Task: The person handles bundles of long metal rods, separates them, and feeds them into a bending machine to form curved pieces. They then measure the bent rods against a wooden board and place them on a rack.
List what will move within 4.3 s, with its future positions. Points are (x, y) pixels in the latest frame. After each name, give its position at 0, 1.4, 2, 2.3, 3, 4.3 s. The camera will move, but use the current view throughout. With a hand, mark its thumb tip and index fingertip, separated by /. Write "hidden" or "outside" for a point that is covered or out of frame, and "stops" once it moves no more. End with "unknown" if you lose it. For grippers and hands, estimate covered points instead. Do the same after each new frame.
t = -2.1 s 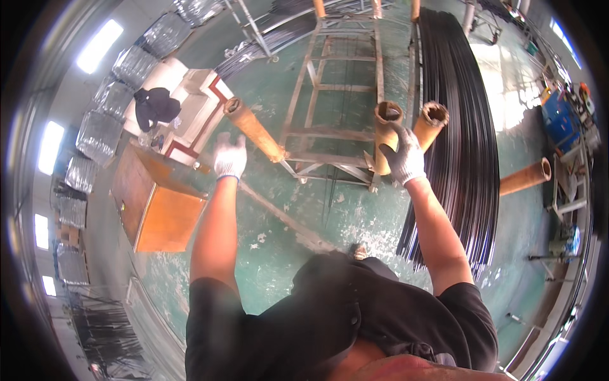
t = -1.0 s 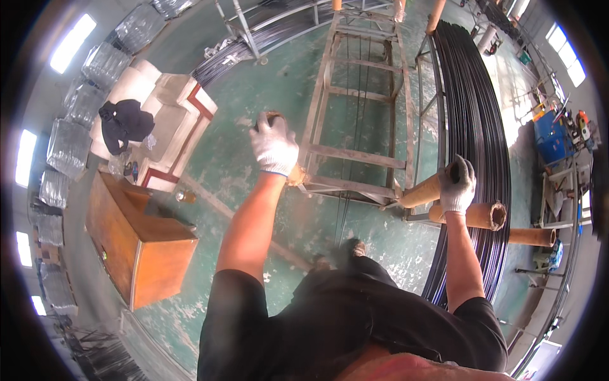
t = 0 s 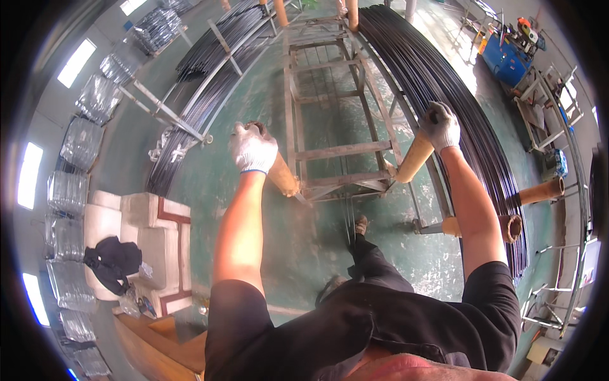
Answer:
empty metal cart with cardboard tube posts: (333, 114) (311, 26) (318, 6) (316, 5) (313, 8) (300, 28)
left hand: (264, 135)/(255, 133) (271, 33)/(265, 35) (263, 17)/(259, 18) (268, 21)/(263, 23) (269, 25)/(263, 25) (270, 40)/(262, 42)
right hand: (424, 118)/(431, 104) (366, 21)/(371, 13) (349, 5)/outside (351, 7)/(356, 0) (359, 18)/(364, 9) (374, 34)/(380, 26)

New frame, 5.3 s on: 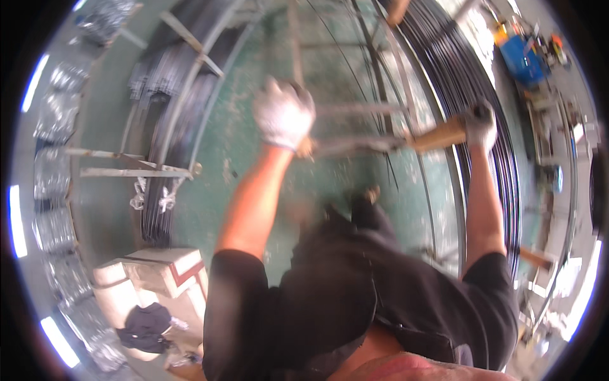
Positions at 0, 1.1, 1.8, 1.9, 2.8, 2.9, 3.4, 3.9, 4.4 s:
empty metal cart with cardboard tube posts: (347, 71) (347, 70) (345, 66) (349, 66) (344, 46) (346, 43) (354, 44) (369, 36) (369, 36)
left hand: (300, 92)/(289, 91) (305, 93)/(284, 92) (299, 94)/(278, 96) (293, 99)/(275, 102) (281, 60)/(266, 63) (286, 56)/(270, 57) (276, 47)/(251, 38) (393, 188)/(395, 185) (411, 223)/(409, 224)
right hand: (467, 109)/(477, 100) (465, 107)/(476, 98) (462, 109)/(473, 97) (462, 112)/(472, 99) (450, 77)/(458, 65) (449, 73)/(459, 61) (445, 79)/(463, 65) (374, 332)/(367, 334) (397, 314)/(394, 313)

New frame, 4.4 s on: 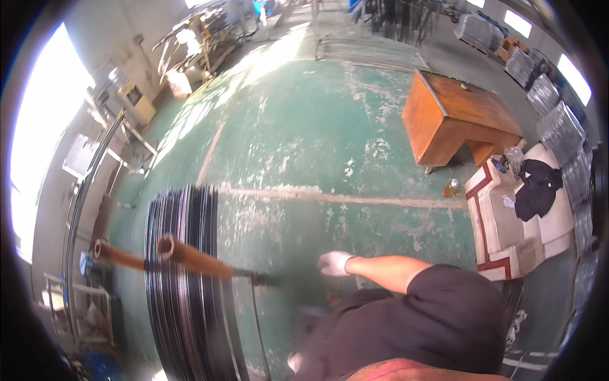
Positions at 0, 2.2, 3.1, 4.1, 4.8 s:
left hand: (296, 348)/(297, 346) (185, 187)/(188, 194) (125, 235)/(128, 238) (138, 328)/(141, 328) outside
right hand: (323, 271)/(322, 264) (124, 65)/(120, 62) unknown

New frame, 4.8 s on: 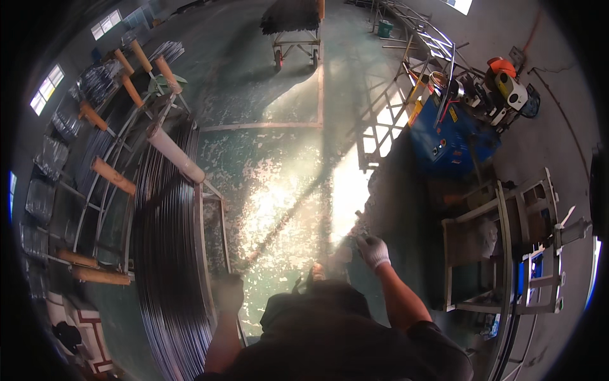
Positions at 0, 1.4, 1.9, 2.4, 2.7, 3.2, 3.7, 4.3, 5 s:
cart loaded with long dark metal rods: (171, 257) (150, 175) (145, 171) (138, 189) (135, 190) (132, 191) (131, 190) (135, 218) (137, 261)
left hand: (241, 278)/(239, 275) (154, 148)/(156, 153) (157, 144)/(157, 150) (163, 151)/(166, 155) (164, 147)/(165, 150) (165, 149)/(166, 152) (169, 159)/(172, 163) (171, 191)/(174, 195) (170, 246)/(175, 252)
right hand: (360, 240)/(364, 249) (173, 75)/(174, 75) (130, 116)/(129, 115) (107, 173)/(95, 179) (104, 178)/(96, 181) (104, 179)/(97, 183) (101, 184)/(97, 184) (99, 206)/(96, 205) (95, 247)/(93, 244)

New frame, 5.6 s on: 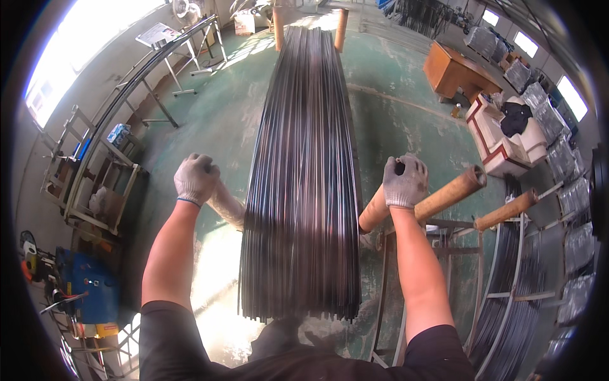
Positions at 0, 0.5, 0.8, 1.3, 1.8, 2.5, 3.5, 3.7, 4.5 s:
cart loaded with long dark metal rods: (304, 157) (288, 112) (290, 96) (299, 68) (304, 49) (324, 36) (349, 25) (353, 24) (354, 20)
left hand: (213, 166)/(210, 162) (212, 125)/(211, 123) (216, 104)/(214, 102) (231, 76)/(229, 75) (250, 55)/(248, 55) (278, 37)/(276, 37) (320, 27)/(317, 28) (325, 25)/(322, 26) (323, 20)/(320, 20)
right hand: (395, 158)/(403, 160) (368, 118)/(374, 119) (358, 96)/(363, 97) (352, 70)/(356, 70) (354, 51)/(357, 53) (363, 35)/(366, 37) (385, 29)/(388, 31) (385, 27)/(388, 29) (379, 23)/(382, 24)

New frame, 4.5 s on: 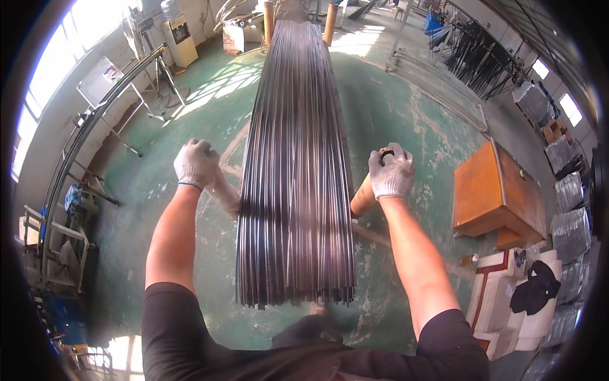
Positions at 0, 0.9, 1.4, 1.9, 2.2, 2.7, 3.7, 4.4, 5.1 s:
cart loaded with long dark metal rods: (298, 148) (336, 103) (241, 118) (241, 118) (241, 118) (241, 118) (321, 13) (305, 20) (300, 25)
left hand: (210, 152)/(208, 150) (301, 198)/(298, 194) (360, 209)/(357, 210) (384, 138)/(381, 140) (369, 114)/(367, 117) (370, 60)/(368, 62) (320, 13)/(318, 12) (327, 12)/(324, 10) (331, 14)/(329, 14)
right hand: (377, 155)/(384, 157) (338, 147)/(338, 135) (395, 138)/(386, 131) (466, 154)/(465, 160) (432, 182)/(432, 190) (417, 70)/(418, 73) (384, 52)/(386, 54) (313, 28)/(307, 27) (308, 33)/(308, 34)

